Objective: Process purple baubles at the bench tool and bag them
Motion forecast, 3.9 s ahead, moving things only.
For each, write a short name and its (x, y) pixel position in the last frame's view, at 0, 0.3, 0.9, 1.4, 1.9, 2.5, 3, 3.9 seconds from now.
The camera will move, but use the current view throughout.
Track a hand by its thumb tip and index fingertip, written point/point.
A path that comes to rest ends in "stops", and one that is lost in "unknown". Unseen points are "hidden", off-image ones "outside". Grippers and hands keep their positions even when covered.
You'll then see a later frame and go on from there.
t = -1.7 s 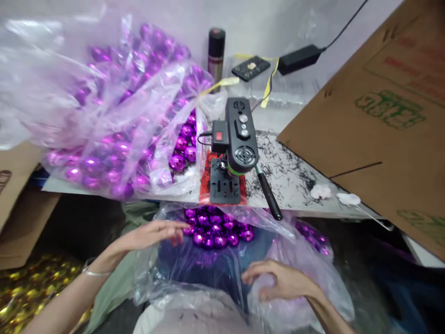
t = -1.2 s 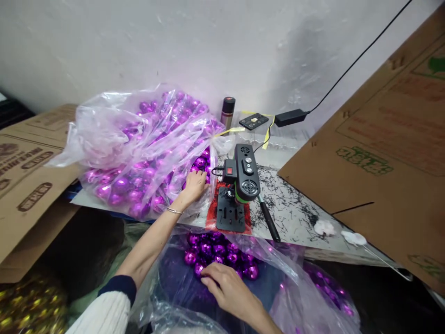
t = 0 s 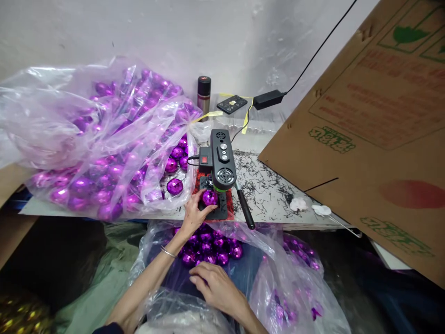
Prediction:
black bench drill press lever: (246, 209) (246, 209) (246, 209) (247, 212) (238, 218) (236, 218) (249, 212) (241, 215)
shiny purple bauble: (209, 198) (213, 196) (216, 198) (216, 199) (217, 200) (216, 198) (211, 212) hidden
shiny purple bauble: (175, 186) (175, 186) (175, 186) (175, 186) (175, 186) (175, 186) (175, 186) (186, 179)
left hand: (215, 203)/(205, 190) (218, 203)/(209, 188) (219, 207)/(214, 190) (219, 208)/(214, 191) (220, 207)/(214, 191) (220, 205)/(214, 190) (216, 223)/(210, 202) (190, 182)/(188, 169)
right hand: (191, 278)/(186, 277) (199, 269)/(192, 268) (210, 255)/(202, 254) (236, 211)/(229, 210) (240, 216)/(227, 221) (235, 217)/(225, 220) (247, 194)/(235, 214) (240, 204)/(230, 218)

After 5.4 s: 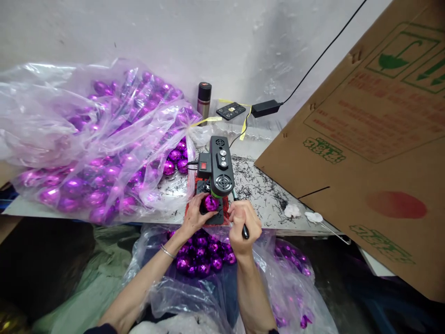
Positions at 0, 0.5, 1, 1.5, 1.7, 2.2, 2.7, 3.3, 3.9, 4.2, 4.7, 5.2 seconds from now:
black bench drill press lever: (243, 223) (235, 226) (233, 225) (244, 218) (245, 220) (239, 222) (238, 223) (245, 216) (240, 223) (235, 225) (233, 225) (244, 216)
shiny purple bauble: (211, 203) (212, 204) (212, 204) (211, 202) (208, 226) hidden hidden hidden hidden hidden hidden hidden
shiny purple bauble: hidden hidden hidden hidden hidden hidden (178, 158) (202, 197) (211, 202) stops
left hand: (214, 209)/(208, 194) (215, 210)/(209, 195) (214, 210)/(208, 195) (214, 209)/(208, 194) (211, 234)/(208, 214) (179, 163)/(180, 158) (188, 161)/(180, 154) (206, 201)/(200, 189) (214, 209)/(207, 194) (214, 209)/(208, 194) (214, 208)/(208, 194) (212, 213)/(207, 198)
right hand: (237, 209)/(227, 221) (235, 220)/(222, 225) (232, 222)/(221, 225) (240, 206)/(228, 220) (240, 203)/(230, 220) (237, 208)/(226, 223) (236, 209)/(226, 225) (238, 198)/(231, 217) (235, 211)/(224, 221) (234, 219)/(222, 225) (233, 221)/(221, 225) (239, 205)/(229, 220)

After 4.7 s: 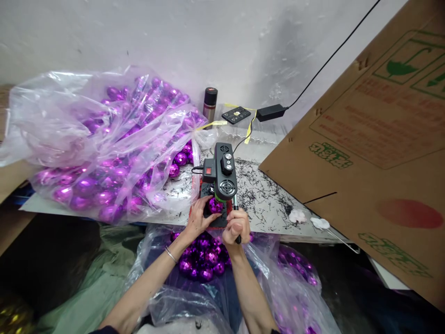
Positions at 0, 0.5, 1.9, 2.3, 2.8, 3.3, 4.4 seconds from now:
black bench drill press lever: (237, 228) (248, 219) (249, 221) (249, 222) (239, 228) (241, 228) (235, 228)
shiny purple bauble: hidden hidden (198, 195) (213, 203) stops
left hand: (218, 211)/(212, 197) (216, 216)/(212, 200) (193, 192)/(196, 191) (215, 210)/(209, 196) stops
right hand: (237, 224)/(225, 228) (244, 208)/(234, 222) (245, 204)/(235, 220) (245, 205)/(234, 218) (238, 221)/(226, 228) (241, 220)/(228, 230) (235, 225)/(225, 229)

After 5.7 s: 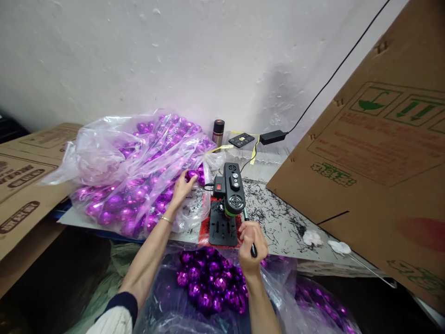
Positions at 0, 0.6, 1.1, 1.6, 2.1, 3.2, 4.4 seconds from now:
black bench drill press lever: (251, 241) (257, 236) (255, 239) (249, 244) (244, 247) (253, 241) (258, 236)
shiny purple bauble: (192, 175) (216, 219) (225, 222) (226, 224) (226, 225) hidden hidden
shiny purple bauble: hidden (199, 182) (199, 182) (199, 182) (199, 182) hidden (225, 222)
left hand: (197, 176)/(192, 172) (218, 222)/(214, 212) (227, 230)/(222, 214) stops
right hand: (249, 228)/(240, 243) (252, 220)/(242, 233) (250, 225)/(239, 235) (247, 239)/(236, 244) (248, 240)/(236, 246) (252, 227)/(241, 241) (255, 222)/(244, 236)

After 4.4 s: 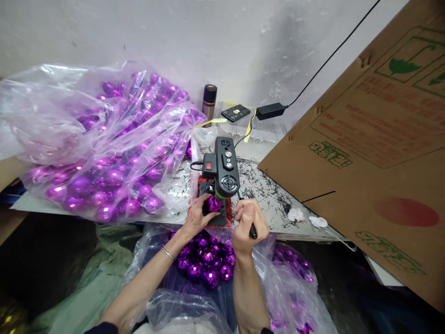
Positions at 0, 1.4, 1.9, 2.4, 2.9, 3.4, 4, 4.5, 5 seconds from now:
shiny purple bauble: hidden hidden hidden hidden (190, 191) (209, 203) (212, 202) stops
left hand: (216, 211)/(210, 196) (218, 213)/(213, 198) (181, 187)/(186, 183) (176, 174)/(178, 161) (187, 189)/(191, 186) (213, 211)/(208, 195) (216, 209)/(211, 194) stops
right hand: (247, 207)/(234, 221) (246, 214)/(232, 226) (242, 213)/(231, 226) (242, 213)/(230, 226) (248, 204)/(234, 220) (246, 206)/(234, 220) (246, 208)/(233, 222) (246, 209)/(233, 223) (243, 215)/(229, 226)

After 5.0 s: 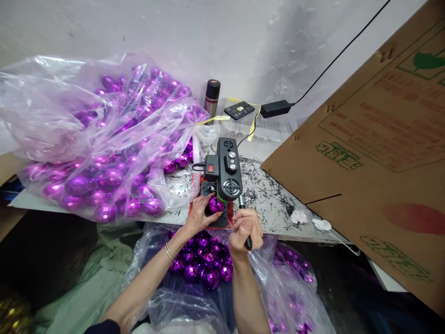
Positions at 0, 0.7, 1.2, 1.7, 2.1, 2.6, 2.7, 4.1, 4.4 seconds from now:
black bench drill press lever: (246, 232) (240, 231) (239, 229) (252, 223) (244, 229) (243, 229) (244, 230) (249, 229) (249, 230)
shiny purple bauble: hidden hidden hidden hidden hidden (186, 155) (186, 158) (215, 201) (216, 203)
left hand: (218, 211)/(215, 196) (220, 211)/(216, 197) (219, 209)/(216, 195) (219, 224)/(216, 204) (183, 174)/(185, 165) (187, 166)/(188, 151) (191, 166)/(186, 151) (219, 209)/(217, 195) (221, 211)/(216, 194)
right hand: (246, 219)/(231, 230) (242, 227)/(227, 231) (242, 225)/(228, 230) (250, 210)/(237, 225) (244, 215)/(232, 229) stops

